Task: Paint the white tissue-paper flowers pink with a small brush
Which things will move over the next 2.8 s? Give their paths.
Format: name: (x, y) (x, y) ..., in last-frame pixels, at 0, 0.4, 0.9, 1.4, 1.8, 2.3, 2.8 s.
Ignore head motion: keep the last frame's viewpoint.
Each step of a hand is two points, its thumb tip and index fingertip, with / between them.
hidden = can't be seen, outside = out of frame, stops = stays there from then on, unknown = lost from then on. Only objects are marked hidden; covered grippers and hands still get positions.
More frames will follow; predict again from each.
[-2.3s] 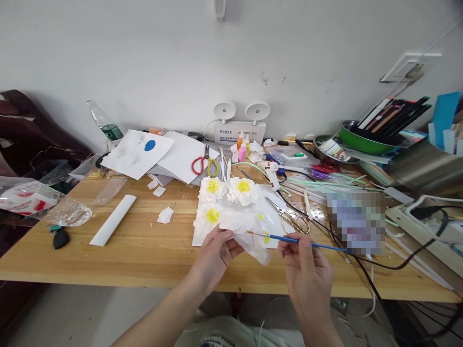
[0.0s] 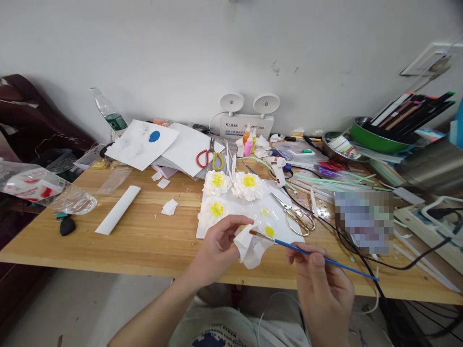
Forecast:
small blue paintbrush: (313, 255) (315, 260) (309, 261) (309, 273) (317, 262) (312, 271) (289, 291)
white wiping tissue: (251, 246) (250, 246) (242, 255) (244, 262) (247, 247) (241, 241) (232, 245)
left hand: (248, 242)/(253, 225) (241, 229)/(253, 225) (248, 238)/(245, 231) (241, 231)/(237, 226) (234, 223)/(235, 216) (235, 226)/(236, 217) (236, 239)/(233, 225)
right hand: (311, 256)/(299, 249) (304, 259)/(292, 251) (296, 261)/(286, 254) (303, 269)/(293, 261) (319, 263)/(306, 257) (298, 270)/(289, 261) (281, 289)/(270, 278)

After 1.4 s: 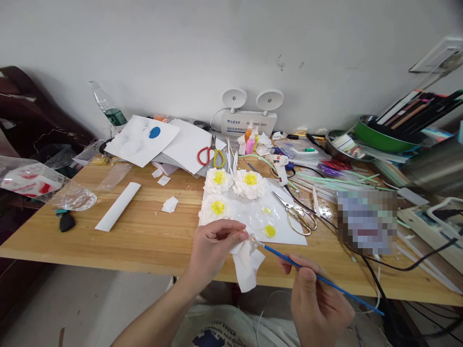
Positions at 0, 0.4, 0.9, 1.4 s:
small blue paintbrush: (313, 274) (321, 263) (316, 272) (292, 292)
white wiping tissue: (246, 262) (249, 247) (244, 240) (234, 244)
left hand: (243, 230)/(239, 225) (236, 222)/(237, 215) (237, 225)/(238, 216) (238, 239)/(235, 224)
right hand: (307, 270)/(296, 261) (323, 265)/(310, 258) (301, 270)/(292, 261) (283, 290)/(273, 279)

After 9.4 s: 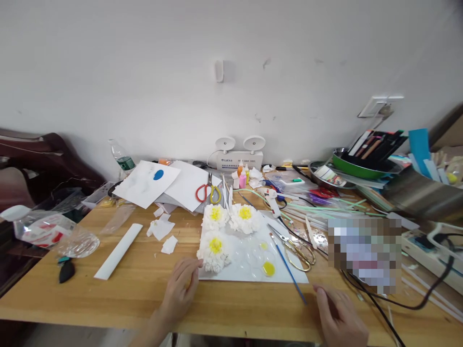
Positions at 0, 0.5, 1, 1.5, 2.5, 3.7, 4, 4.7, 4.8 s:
pink paint bottle: (242, 180) (242, 180) (239, 176) (247, 169) (258, 282) (260, 282) (257, 278) (285, 277) (293, 273)
translucent nozzle cap: (243, 172) (243, 172) (239, 167) (245, 157) (254, 257) (247, 262) (230, 246) (232, 251) (233, 252)
left hand: (194, 270)/(203, 265) (239, 173)/(237, 169) (241, 169)/(238, 171) (245, 159)/(246, 158) (256, 265)/(264, 261) (252, 268)/(256, 255) (230, 247)/(233, 242) (226, 247)/(231, 247) (226, 249)/(229, 247)
right hand: (317, 293)/(315, 288) (320, 291)/(318, 286) (323, 292)/(319, 288) (325, 295)/(321, 292) (251, 286)/(247, 266) (251, 285)/(252, 266) (248, 287)/(250, 265) (291, 283)/(281, 262) (298, 279)/(290, 262)

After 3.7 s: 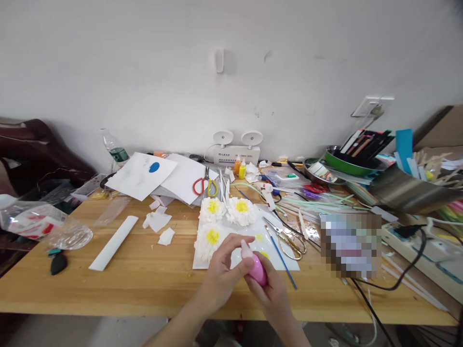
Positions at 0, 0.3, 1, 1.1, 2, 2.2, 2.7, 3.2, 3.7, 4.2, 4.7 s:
pink paint bottle: (256, 269) (253, 266) (279, 264) (287, 260) (295, 241) (295, 241) (293, 246) (290, 246) stops
translucent nozzle cap: (245, 250) (229, 235) (231, 239) (232, 241) (180, 244) (178, 243) (180, 244) stops
left hand: (250, 255)/(254, 243) (230, 235)/(232, 231) (226, 236)/(230, 236) (226, 237)/(228, 236) (178, 244)/(172, 234) (176, 243)/(167, 234) (180, 245)/(168, 235) (182, 245)/(169, 234) stops
right hand: (247, 272)/(249, 254) (245, 274)/(247, 254) (285, 269)/(276, 250) (292, 265)/(284, 250) (294, 240)/(303, 248) (294, 239)/(300, 244) (289, 241)/(294, 245) (286, 241)/(290, 245) (286, 239)/(289, 243) stops

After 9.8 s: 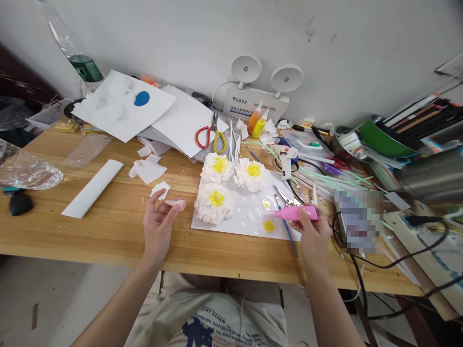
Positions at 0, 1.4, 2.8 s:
right hand: (301, 208)/(301, 208) (303, 206)/(302, 212) (291, 207)/(287, 208)

